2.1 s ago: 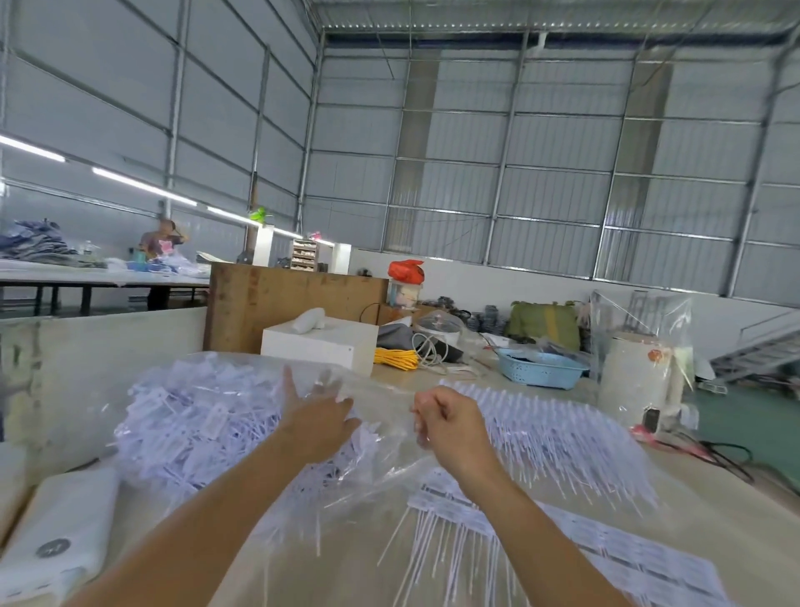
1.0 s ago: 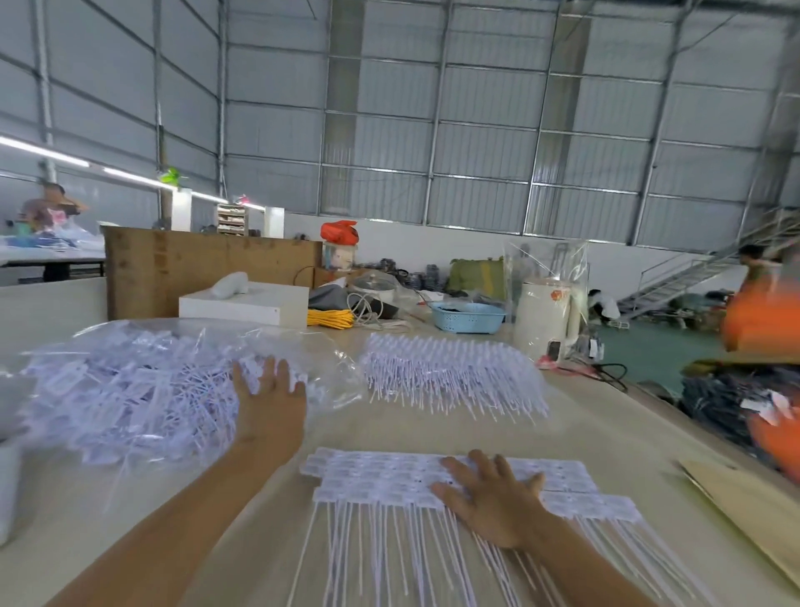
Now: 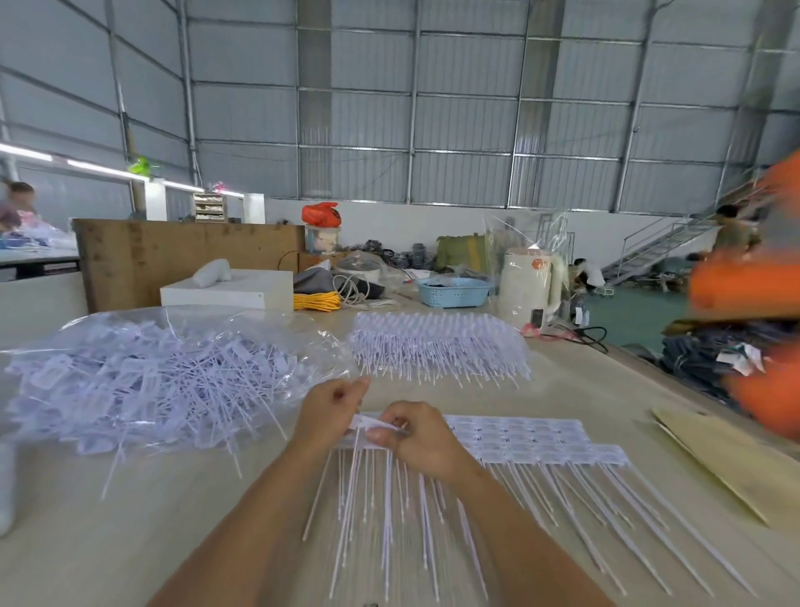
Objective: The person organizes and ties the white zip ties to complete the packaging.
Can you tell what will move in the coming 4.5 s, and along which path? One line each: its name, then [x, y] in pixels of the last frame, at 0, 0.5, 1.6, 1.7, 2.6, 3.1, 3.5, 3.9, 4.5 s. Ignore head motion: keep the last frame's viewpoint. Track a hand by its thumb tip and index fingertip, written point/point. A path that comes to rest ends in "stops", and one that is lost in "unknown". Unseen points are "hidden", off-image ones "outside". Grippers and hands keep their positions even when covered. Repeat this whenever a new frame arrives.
strip of white zip ties: [469, 448] [478, 444] [506, 436] [503, 438] [497, 425] [509, 436] [508, 433] [502, 438] [488, 445]
left hand: [368, 374]/[358, 407] [382, 384]/[373, 414] [398, 374]/[406, 396] [393, 375]/[400, 391] [361, 351]/[351, 386] [251, 350]/[251, 339] [243, 362]/[253, 325] [370, 374]/[355, 400] [400, 383]/[393, 405]
right hand: [364, 433]/[374, 437] [369, 416]/[372, 422] [390, 405]/[394, 376] [388, 400]/[402, 401] [398, 408]/[412, 422] [391, 401]/[410, 421] [386, 405]/[408, 420] [385, 406]/[398, 408] [395, 411]/[409, 424]

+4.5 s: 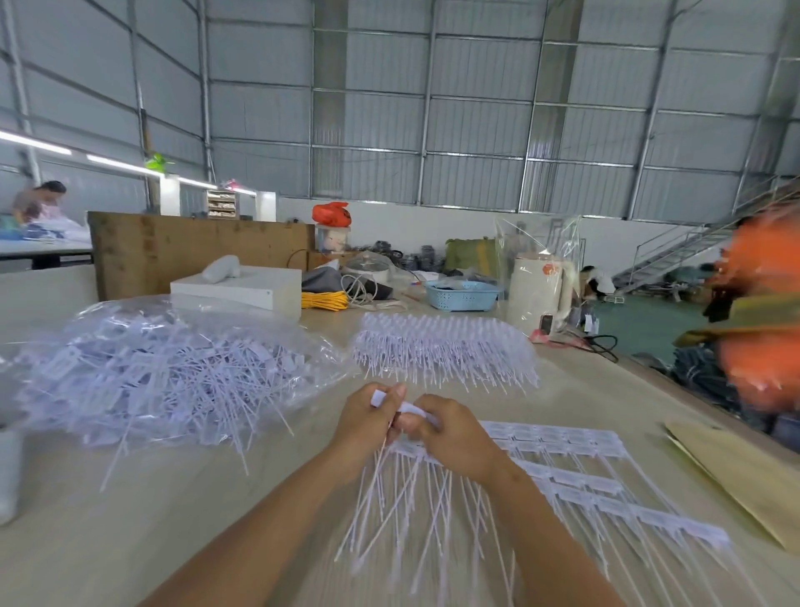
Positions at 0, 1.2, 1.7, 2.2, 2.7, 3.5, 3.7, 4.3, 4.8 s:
strip of white zip ties: [494, 453] [484, 451] [482, 448] [477, 452] [453, 430] [475, 413] [485, 421] [469, 425] [475, 426]
left hand: [405, 386]/[397, 408] [397, 375]/[402, 395] [401, 384]/[392, 405] [402, 360]/[416, 408] [404, 374]/[405, 390] [344, 334]/[344, 366] [300, 345]/[278, 370] [276, 378]/[254, 345] [431, 396]/[436, 422]
right hand: [400, 414]/[414, 428] [395, 407]/[414, 409] [407, 423]/[429, 436] [391, 416]/[400, 390] [396, 403]/[407, 405] [399, 411]/[405, 417] [411, 394]/[416, 396] [392, 406]/[396, 403] [402, 424]/[417, 399]

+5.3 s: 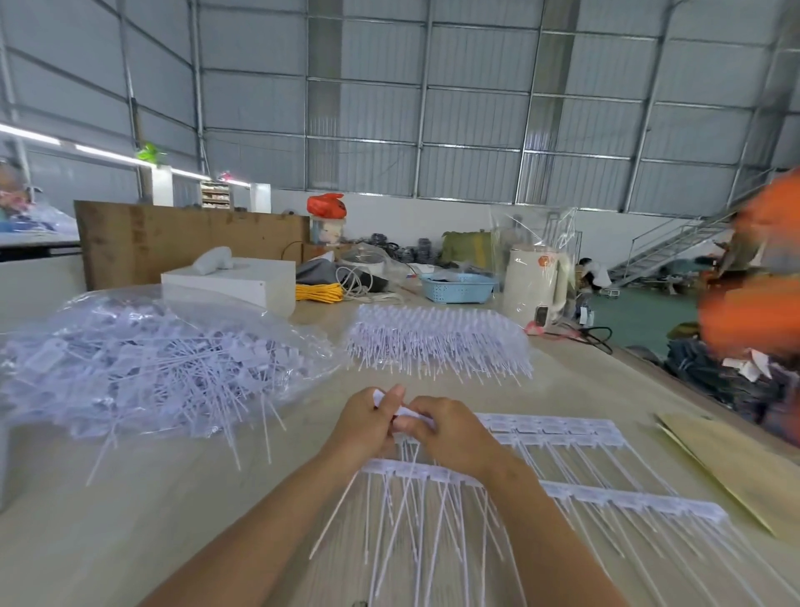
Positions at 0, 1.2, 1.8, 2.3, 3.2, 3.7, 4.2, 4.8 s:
strip of white zip ties: [444, 423] [427, 406] [421, 410] [477, 356] [408, 400] [415, 403] [437, 388] [425, 392]
left hand: [401, 383]/[400, 416] [398, 367]/[406, 387] [396, 389]/[390, 401] [335, 332]/[332, 360] [398, 368]/[398, 385] [406, 381]/[399, 402] [258, 355]/[238, 360] [313, 348]/[288, 346]
right hand: [395, 415]/[417, 429] [388, 409]/[409, 407] [381, 416]/[391, 412] [452, 348]/[470, 375] [387, 404]/[399, 405] [390, 407]/[400, 413] [412, 386]/[426, 400] [395, 399]/[413, 404]

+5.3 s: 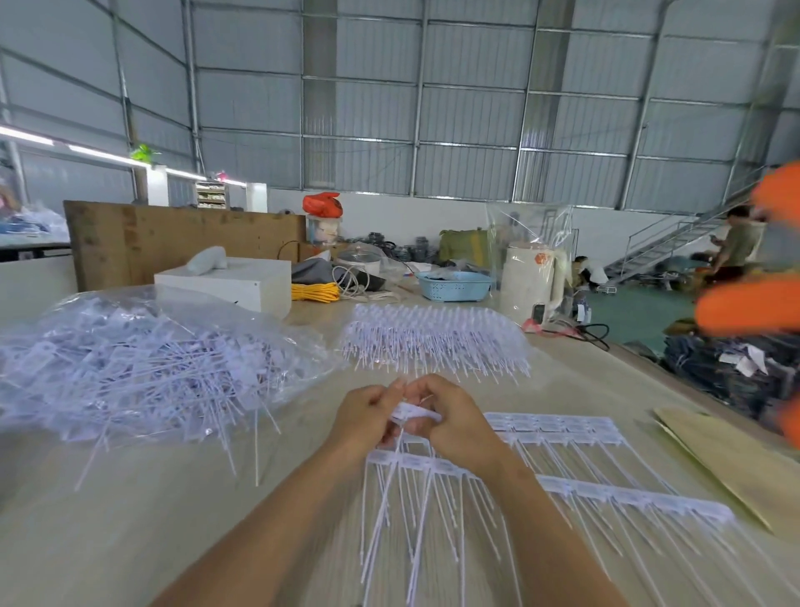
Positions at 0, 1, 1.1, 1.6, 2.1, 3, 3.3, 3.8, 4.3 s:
strip of white zip ties: [414, 413] [460, 366] [419, 390] [390, 358] hidden hidden hidden hidden hidden
strip of white zip ties: [544, 483] [544, 483] [544, 483] [544, 483] [544, 483] [544, 483] [504, 480] [516, 464] [533, 470]
left hand: [402, 378]/[400, 408] [391, 360]/[398, 400] [411, 361]/[434, 401] [383, 382]/[394, 377] [173, 368]/[178, 377] [251, 351]/[252, 348] [383, 418]/[359, 436] [407, 398]/[386, 401] [392, 397]/[368, 415]
right hand: [406, 423]/[405, 397] [452, 360]/[446, 362] [420, 376]/[414, 379] [442, 371]/[437, 391] [414, 423]/[424, 421] [371, 431]/[387, 441] [380, 469]/[395, 461] [379, 420]/[370, 425] [391, 440]/[405, 455]

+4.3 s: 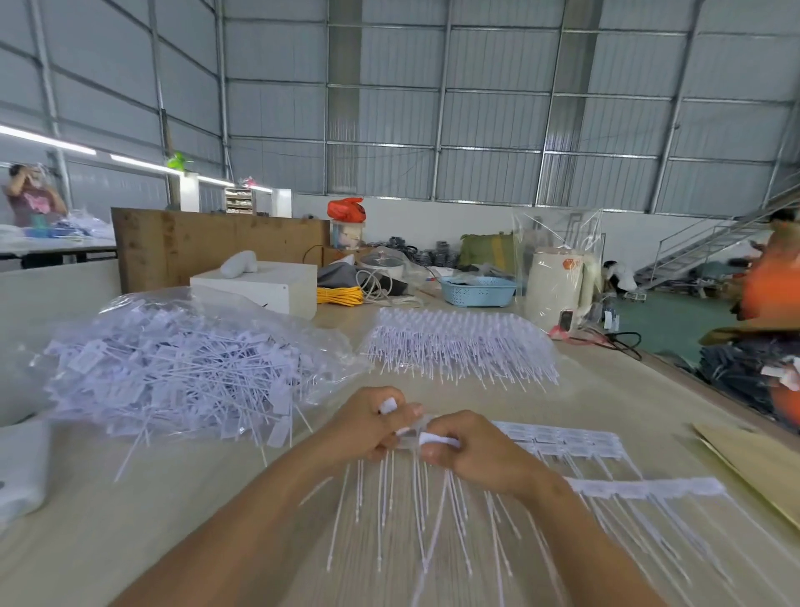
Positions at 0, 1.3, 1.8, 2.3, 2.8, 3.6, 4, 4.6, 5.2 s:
strip of white zip ties: [569, 482] [542, 486] [557, 475] [524, 463] [522, 462] [537, 473] [558, 480] [531, 466] [595, 463]
left hand: [421, 402]/[397, 419] [416, 368]/[412, 401] [401, 358]/[422, 401] [421, 376]/[416, 389] [426, 379]/[413, 399] [258, 350]/[267, 340] [276, 362]/[252, 316] [435, 392]/[441, 419] [413, 386]/[402, 413]
right hand: [420, 445]/[435, 461] [410, 413]/[425, 427] [426, 409]/[418, 408] [407, 409]/[420, 395] [413, 411]/[417, 419] [435, 429]/[461, 443] [429, 418]/[440, 433] [433, 425]/[443, 409] [479, 421]/[500, 442]

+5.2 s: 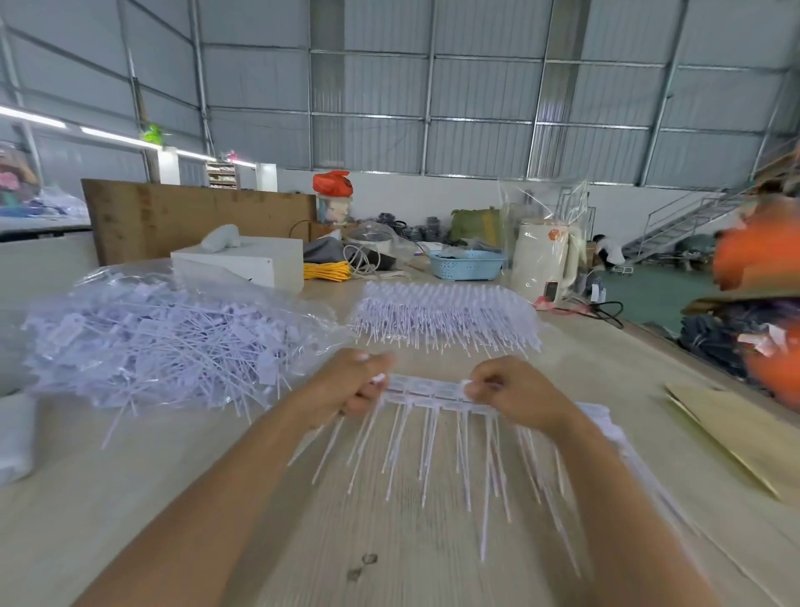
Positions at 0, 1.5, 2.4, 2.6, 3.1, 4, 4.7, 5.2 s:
strip of white zip ties: [569, 419] [496, 408] [485, 409] [476, 409] [462, 402] [515, 383] [461, 401] [481, 397]
left hand: [395, 352]/[385, 378] [419, 350]/[422, 371] [295, 337]/[272, 297] [337, 314]/[323, 322] [414, 347]/[415, 373] [382, 333]/[381, 356] [422, 358]/[413, 376] [291, 346]/[275, 330]
right hand: [460, 384]/[480, 403] [427, 375]/[416, 374] [421, 387]/[411, 378] [420, 398]/[400, 378] [417, 383]/[426, 354] [460, 356]/[459, 366] [419, 389]/[426, 404] [445, 395]/[461, 408]

